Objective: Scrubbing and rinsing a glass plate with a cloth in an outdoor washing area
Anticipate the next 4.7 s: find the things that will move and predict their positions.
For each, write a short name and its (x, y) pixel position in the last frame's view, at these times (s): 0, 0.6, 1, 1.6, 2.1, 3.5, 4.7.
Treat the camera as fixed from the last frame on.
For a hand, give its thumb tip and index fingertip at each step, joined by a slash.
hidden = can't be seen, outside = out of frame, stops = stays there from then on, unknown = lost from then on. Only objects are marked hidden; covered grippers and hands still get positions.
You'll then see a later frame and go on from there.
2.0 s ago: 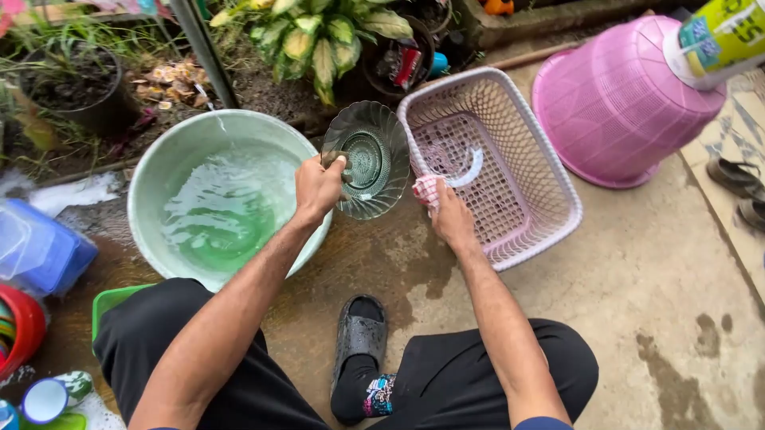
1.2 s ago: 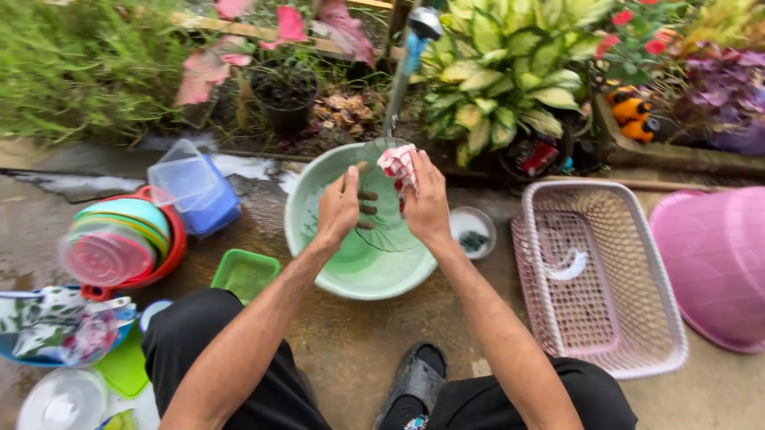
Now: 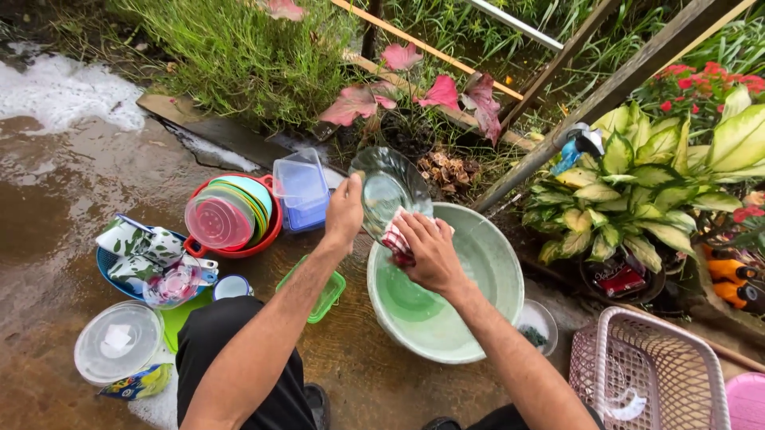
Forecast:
green-tinted glass plate: (390, 193) (392, 217) (393, 212) (397, 228) (394, 211) (408, 239) (411, 171)
red and white checkered cloth: (400, 235) (445, 219) (456, 180) (405, 192) (428, 188) (411, 193) (411, 175)
left hand: (355, 172)/(358, 176) (376, 176)/(374, 191) (355, 167)/(358, 199) (366, 174)/(374, 209) (342, 166)/(361, 193) (392, 181)/(398, 203) (368, 156)/(381, 179)
right hand: (394, 260)/(394, 219) (423, 229)/(425, 220) (442, 182)/(448, 188) (378, 226)/(375, 188) (422, 206)/(429, 172) (387, 215)/(393, 184) (386, 209)/(386, 170)

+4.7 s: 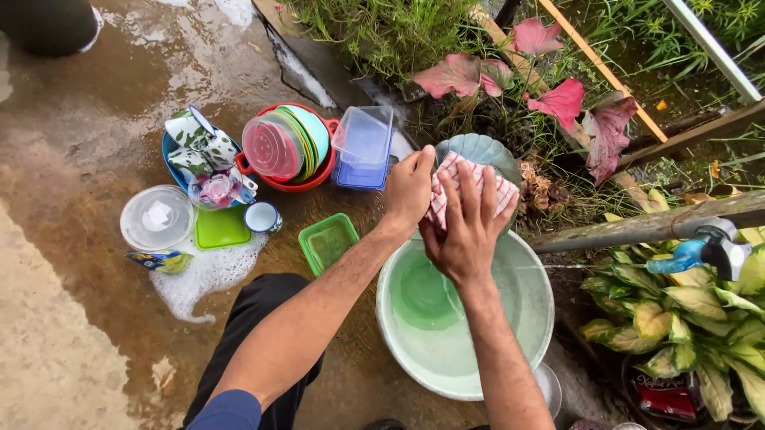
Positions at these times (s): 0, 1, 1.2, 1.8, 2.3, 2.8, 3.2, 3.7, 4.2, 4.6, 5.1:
green-tinted glass plate: (473, 185) (452, 298) (434, 333) (452, 340) (483, 346) (507, 284) (499, 301) (497, 292) (505, 253) (488, 336) (507, 287)
red and white checkered cloth: (470, 191) (439, 305) (462, 305) (472, 321) (542, 323) (486, 323) (488, 303) (544, 311) (504, 307) (550, 302) (553, 326)
left hand: (432, 150)/(437, 179) (406, 254)/(427, 266) (418, 258)/(434, 274) (476, 267)/(471, 295) (491, 273)/(476, 309) (446, 227)/(466, 252) (468, 244)/(481, 249) (454, 217)/(463, 252) (432, 204)/(451, 237) (502, 263)/(490, 300) (453, 218)/(462, 256)
right hand: (426, 215)/(443, 175) (373, 323)/(393, 275) (412, 323)/(434, 280) (452, 341)/(474, 299) (545, 342)/(584, 292) (457, 334)/(498, 299) (452, 311)/(478, 270) (537, 317)/(584, 286) (465, 307)/(529, 279) (537, 305)/(583, 280) (532, 330)/(595, 315)

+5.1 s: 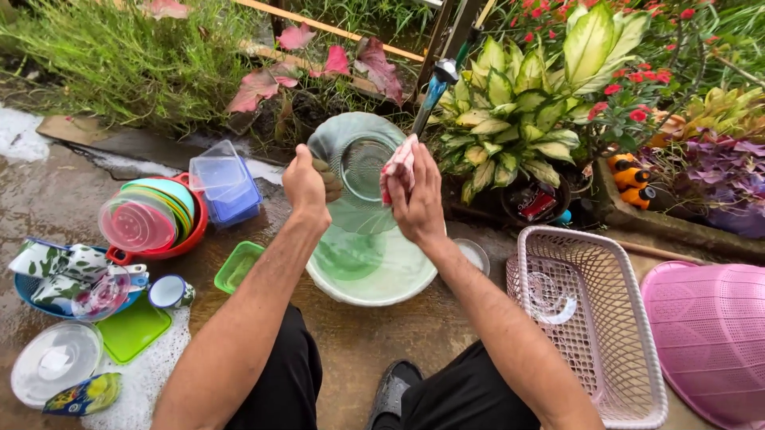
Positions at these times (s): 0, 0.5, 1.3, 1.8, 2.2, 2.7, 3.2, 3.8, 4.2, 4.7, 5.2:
green-tinted glass plate: (362, 170) (392, 184) (400, 204) (445, 237) (471, 242) (492, 178) (469, 205) (447, 235) (452, 199) (454, 193) (475, 196)
red and white checkered cloth: (399, 168) (388, 168) (418, 178) (460, 196) (496, 206) (467, 191) (474, 170) (426, 197) (430, 187) (484, 189) (450, 178)
left hand: (297, 149)/(321, 170) (359, 150)/(376, 170) (345, 156)/(362, 181) (490, 245)/(495, 186) (509, 248)/(524, 202) (481, 242)/(486, 196) (477, 196)/(476, 159) (438, 194)/(427, 210) (439, 184)/(429, 204) (485, 226)/(484, 184) (459, 203)/(454, 174)
right hand: (390, 180)/(413, 144) (361, 197)/(358, 158) (425, 167)/(430, 178) (457, 194)/(470, 206) (540, 198)/(510, 224) (584, 191)/(539, 204) (550, 190)/(507, 212) (500, 176)/(486, 206) (500, 173)/(484, 186) (493, 180)/(456, 176) (530, 173)/(471, 162)

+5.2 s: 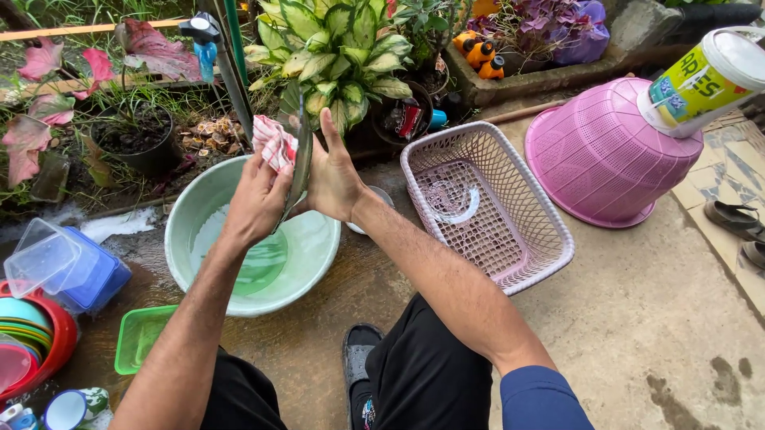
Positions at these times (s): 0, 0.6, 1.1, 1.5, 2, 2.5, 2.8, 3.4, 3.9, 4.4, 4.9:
green-tinted glass plate: (295, 155) (284, 156) (303, 143) (273, 156) (273, 154) (264, 155) (263, 175) (257, 171) (217, 191) (158, 210) (155, 200)
red and white checkered cloth: (275, 145) (321, 147) (289, 156) (323, 152) (259, 146) (307, 157) (240, 127) (213, 159) (162, 173) (213, 176) (126, 203)
left hand: (295, 167)/(282, 138) (325, 186)/(321, 140) (296, 175)/(296, 151) (325, 196)/(331, 154) (276, 171)/(265, 148) (321, 200)/(317, 159) (273, 155)/(253, 118) (179, 166)/(219, 184) (124, 185)/(150, 187) (62, 196)/(134, 229) (19, 217)/(105, 211)
right hand: (323, 108)/(279, 119) (294, 144)/(298, 108) (338, 113)/(289, 115) (315, 130)/(284, 137) (310, 115)/(254, 124) (295, 121)/(237, 123) (279, 119)/(218, 129) (252, 137)/(220, 147) (258, 112)/(255, 96) (189, 198)/(197, 152) (128, 254)/(85, 217)

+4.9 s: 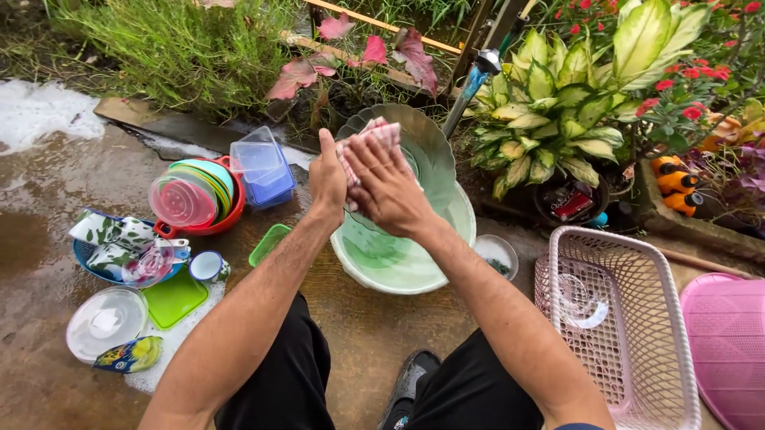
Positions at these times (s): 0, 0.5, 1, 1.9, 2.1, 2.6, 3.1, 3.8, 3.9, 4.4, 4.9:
green-tinted glass plate: (397, 165) (343, 138) (367, 185) (301, 175) (259, 163) (298, 191) (346, 184) (386, 157) (403, 167) (503, 243) (631, 310)
red and white checkered cloth: (371, 155) (356, 172) (376, 149) (295, 196) (296, 195) (360, 174) (370, 145) (429, 189) (413, 191) (513, 224) (703, 357)
left hand: (325, 132)/(361, 155) (283, 122)/(305, 153) (326, 137)/(347, 158) (244, 148)/(264, 175) (187, 148)/(220, 176) (236, 140)/(263, 154) (310, 138)/(329, 175) (323, 148)/(344, 157) (359, 141)/(374, 154) (476, 171)/(475, 201) (594, 283)/(583, 268)
right hand: (348, 190)/(343, 151) (341, 209)/(332, 170) (348, 180)/(351, 139) (285, 234)/(271, 194) (297, 248)/(272, 201) (332, 184)/(335, 171) (345, 163)/(366, 119) (393, 212)/(412, 169) (384, 220)/(387, 177) (512, 239)/(520, 224) (660, 338)/(676, 340)

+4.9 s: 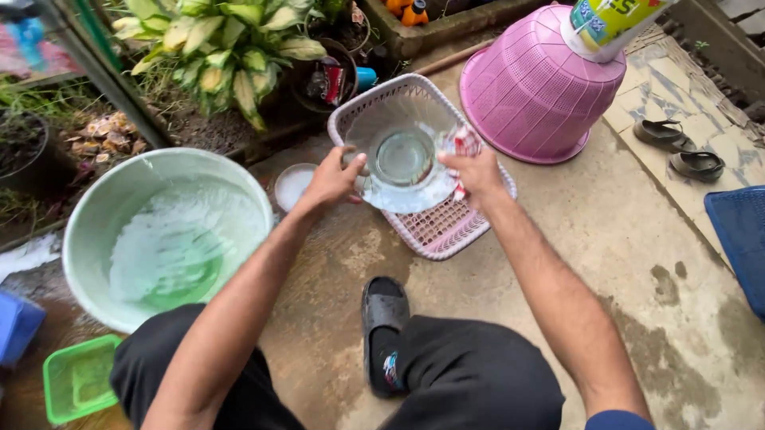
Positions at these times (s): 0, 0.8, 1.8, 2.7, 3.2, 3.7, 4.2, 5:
green-tinted glass plate: (403, 155) (392, 168) (388, 166) (392, 171) (403, 151) (424, 128) (434, 118) (436, 115)
red and white checkered cloth: (464, 153) (426, 188) (424, 184) (429, 197) (436, 182) (443, 178) (446, 169) (441, 165)
clear glass plate: (391, 162) (391, 162) (391, 162) (394, 167) (403, 146) (425, 121) (435, 112) (436, 108)
left hand: (364, 156)/(354, 147) (365, 159)/(363, 148) (360, 153)/(359, 145) (372, 161)/(364, 148) (380, 129)/(368, 123) (417, 82)/(406, 88) (433, 81)/(409, 85) (421, 107)/(410, 97)
right hand: (432, 162)/(442, 154) (420, 181)/(427, 170) (414, 177)/(420, 175) (429, 181)/(432, 186) (433, 167)/(430, 170) (444, 164)/(436, 166) (454, 155)/(442, 154) (467, 153)/(457, 155)

